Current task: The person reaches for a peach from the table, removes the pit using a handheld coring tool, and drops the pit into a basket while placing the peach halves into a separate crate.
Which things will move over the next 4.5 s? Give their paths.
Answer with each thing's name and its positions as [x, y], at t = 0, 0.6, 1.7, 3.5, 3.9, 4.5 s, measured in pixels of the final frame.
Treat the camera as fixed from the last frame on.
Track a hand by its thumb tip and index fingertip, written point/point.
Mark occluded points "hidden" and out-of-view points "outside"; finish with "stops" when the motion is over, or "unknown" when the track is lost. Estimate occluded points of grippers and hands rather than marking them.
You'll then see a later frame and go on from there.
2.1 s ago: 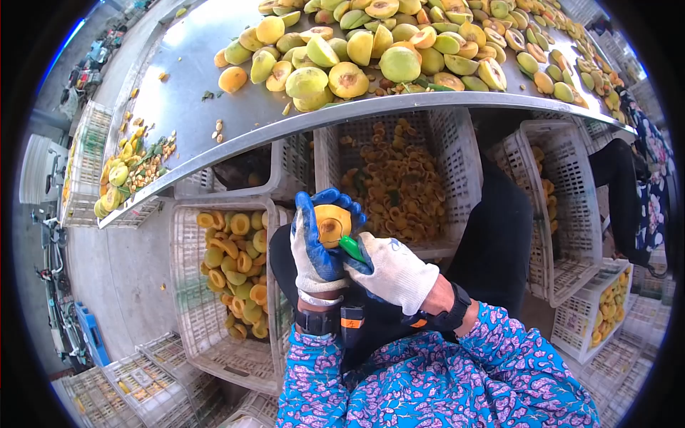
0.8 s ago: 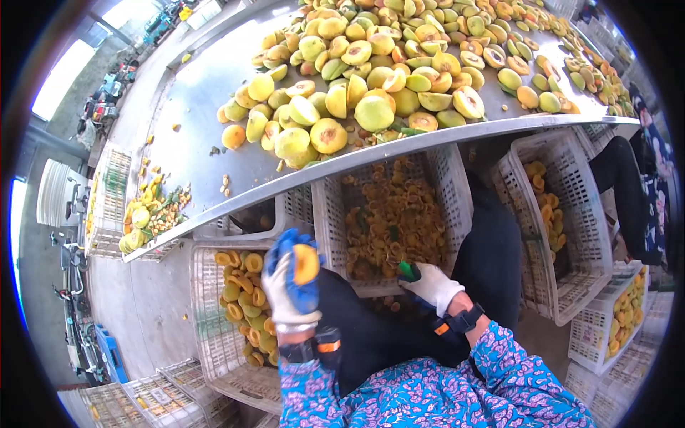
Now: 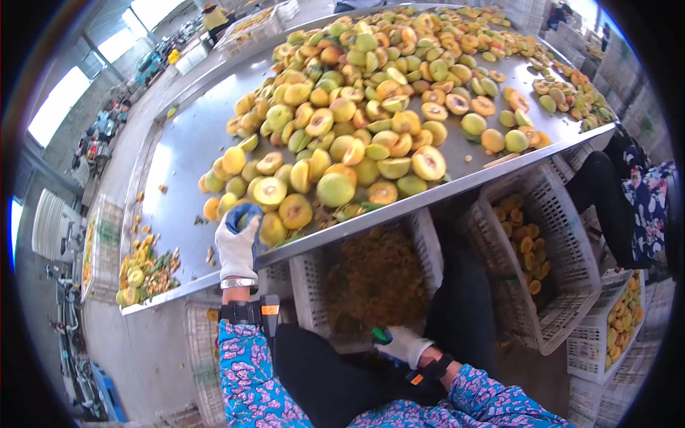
green-handled coring tool: [379, 334] [308, 345] [322, 345] hidden hidden [363, 331]
large yellow-green peach half: [248, 220] [282, 333] [312, 335] hidden hidden [292, 332]
left hand: [256, 218]/[249, 212] [253, 317]/[280, 308] [291, 310]/[314, 316] unknown
right hand: [375, 344]/[384, 346] [310, 363]/[317, 347] [328, 361]/[332, 363] unknown

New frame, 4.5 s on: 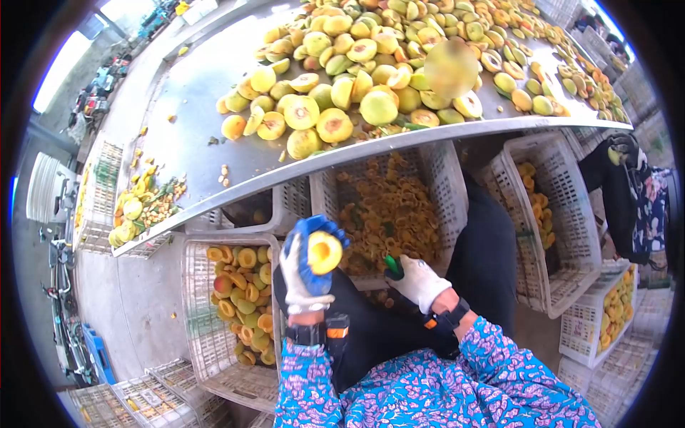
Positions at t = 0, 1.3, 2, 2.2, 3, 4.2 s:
green-handled coring tool: [391, 263] [362, 211] [342, 275] [338, 275] [353, 288] [359, 285]
pale green peach half: [254, 120] [320, 222] [320, 257] [324, 260] [343, 273] [348, 274]
left hand: [290, 230]/[313, 222] [292, 223]/[303, 203] [290, 239]/[320, 226] [294, 240]/[326, 232] [337, 239]/[357, 255] [341, 240]/[358, 254]
right hand: [386, 276]/[399, 271] [349, 234]/[350, 229] [338, 293]/[352, 282] [336, 295]/[350, 281] [350, 299]/[349, 315] [355, 298]/[355, 317]

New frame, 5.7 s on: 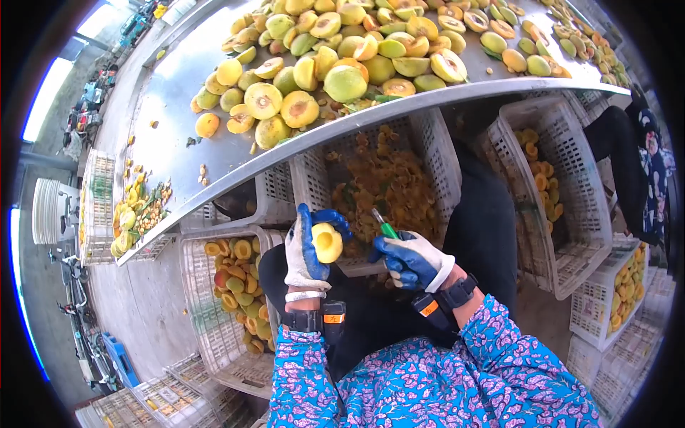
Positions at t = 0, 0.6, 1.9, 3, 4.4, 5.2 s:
green-handled coring tool: [386, 229] [379, 258] [313, 269] [333, 273] [394, 236] [392, 235]
small orange peach half: [207, 125] [207, 125] [289, 258] [319, 259] hidden hidden
yellow-orange peach half: [240, 119] [240, 119] [240, 119] [240, 119] [240, 119] [209, 149]
left hand: [301, 210]/[328, 215] [183, 192]/[171, 182] [253, 237]/[289, 226] [300, 220]/[331, 238] [218, 278]/[207, 270] [206, 144]/[207, 136]
right hand: [381, 242]/[376, 258] [376, 271]/[386, 259] [318, 288]/[329, 269] [328, 289]/[331, 300] [389, 253]/[398, 250] [387, 251]/[395, 250]

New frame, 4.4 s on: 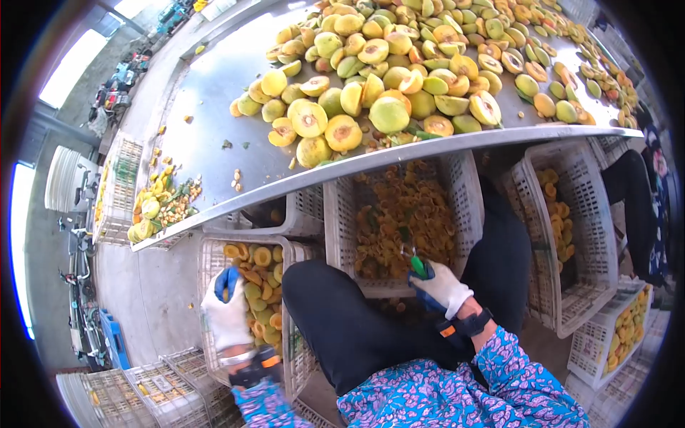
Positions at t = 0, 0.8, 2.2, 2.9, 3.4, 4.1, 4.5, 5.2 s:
green-handled coring tool: [416, 264] [415, 264] [346, 303] [351, 309] [347, 299] [371, 292] [373, 288] [411, 273]
yellow-orange peach half: [283, 132] [253, 158] [331, 289] [341, 292] [339, 284] [364, 275] [364, 276] [337, 265]
left hand: [243, 284]/[233, 274] [251, 153]/[251, 145] [308, 257]/[337, 260] [333, 253]/[355, 266] [317, 248]/[343, 253] [368, 239]/[379, 251] [349, 238]/[376, 247] [312, 230]/[340, 234]
right hand: [409, 279]/[417, 278] [408, 278]/[415, 278] [338, 322]/[345, 329] [346, 325]/[351, 335] [351, 308]/[342, 326] [373, 302]/[365, 320] [377, 298]/[369, 317] [406, 281]/[413, 285]

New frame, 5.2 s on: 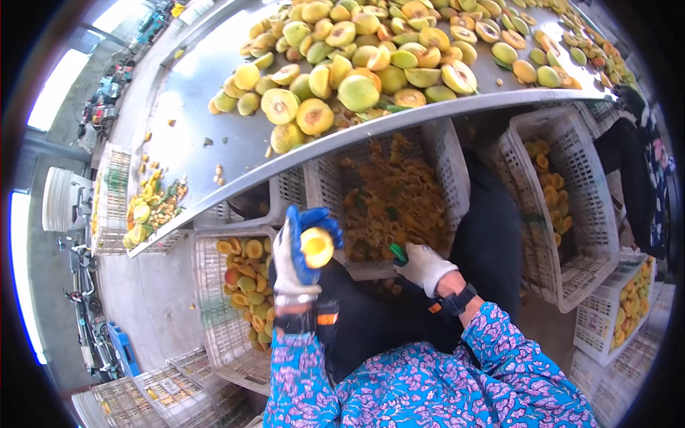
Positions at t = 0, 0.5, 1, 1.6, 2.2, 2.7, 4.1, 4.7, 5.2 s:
green-handled coring tool: [396, 251] [400, 251] [401, 242] [332, 237] [343, 274] [346, 273] [345, 296] [337, 283] [345, 295]
pale yellow peach half: [279, 106] [279, 106] [253, 124] [316, 262] [323, 258] [334, 256] [337, 279] [332, 268] [341, 278]
left hand: [287, 214]/[317, 216] [246, 144]/[227, 132] [256, 124]/[250, 116] [284, 252]/[314, 236] [295, 247]/[318, 233] [309, 235]/[334, 235] [325, 243]/[349, 260] [311, 241]/[337, 246] [330, 245]/[355, 251]
right hand: [391, 260]/[399, 264] [396, 265]/[404, 269] [393, 252]/[401, 252] [324, 261]/[332, 248] [340, 291]/[355, 279] [346, 286]/[356, 280] [343, 310]/[341, 320] [343, 294]/[327, 307] [345, 309]/[342, 325]

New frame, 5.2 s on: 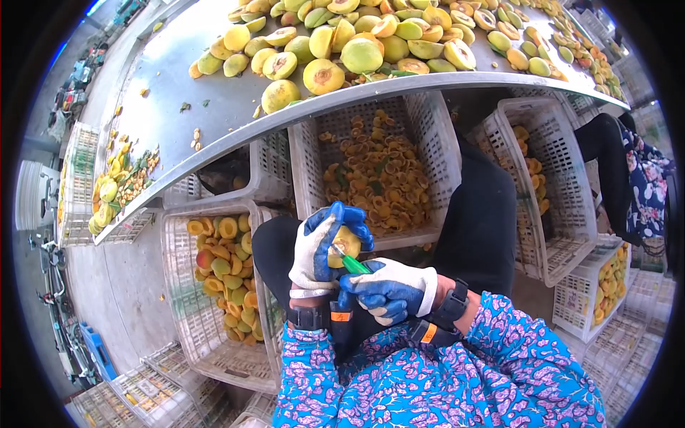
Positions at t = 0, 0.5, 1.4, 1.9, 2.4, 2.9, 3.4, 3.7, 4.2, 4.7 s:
green-handled coring tool: [351, 264] [356, 258] [363, 235] [350, 248] [398, 220] [401, 225] [399, 219] [357, 218] [321, 246] [320, 241]
pale yellow peach half: [344, 246] [350, 241] [336, 222] [336, 223] [276, 233] hidden hidden hidden hidden hidden
yellow-green peach half: [280, 96] [280, 96] [280, 96] [280, 96] [280, 96] [280, 96] [234, 106] [286, 208] [302, 231] [306, 225]
left hand: [333, 207]/[359, 215] [340, 204]/[363, 220] [304, 190]/[341, 193] [310, 192]/[338, 200] [232, 215]/[258, 196] [277, 95]/[251, 85] [214, 98]/[236, 84] [238, 187]/[275, 166] [259, 204]/[304, 199] [267, 196]/[307, 196]
right hand: [351, 280]/[349, 299] [355, 274]/[353, 296] [353, 253]/[358, 264] [355, 266]/[350, 293] [390, 235]/[397, 234] [396, 238]/[402, 237] [393, 233]/[402, 229] [353, 239]/[363, 223] [325, 263]/[338, 248] [319, 259]/[333, 247]

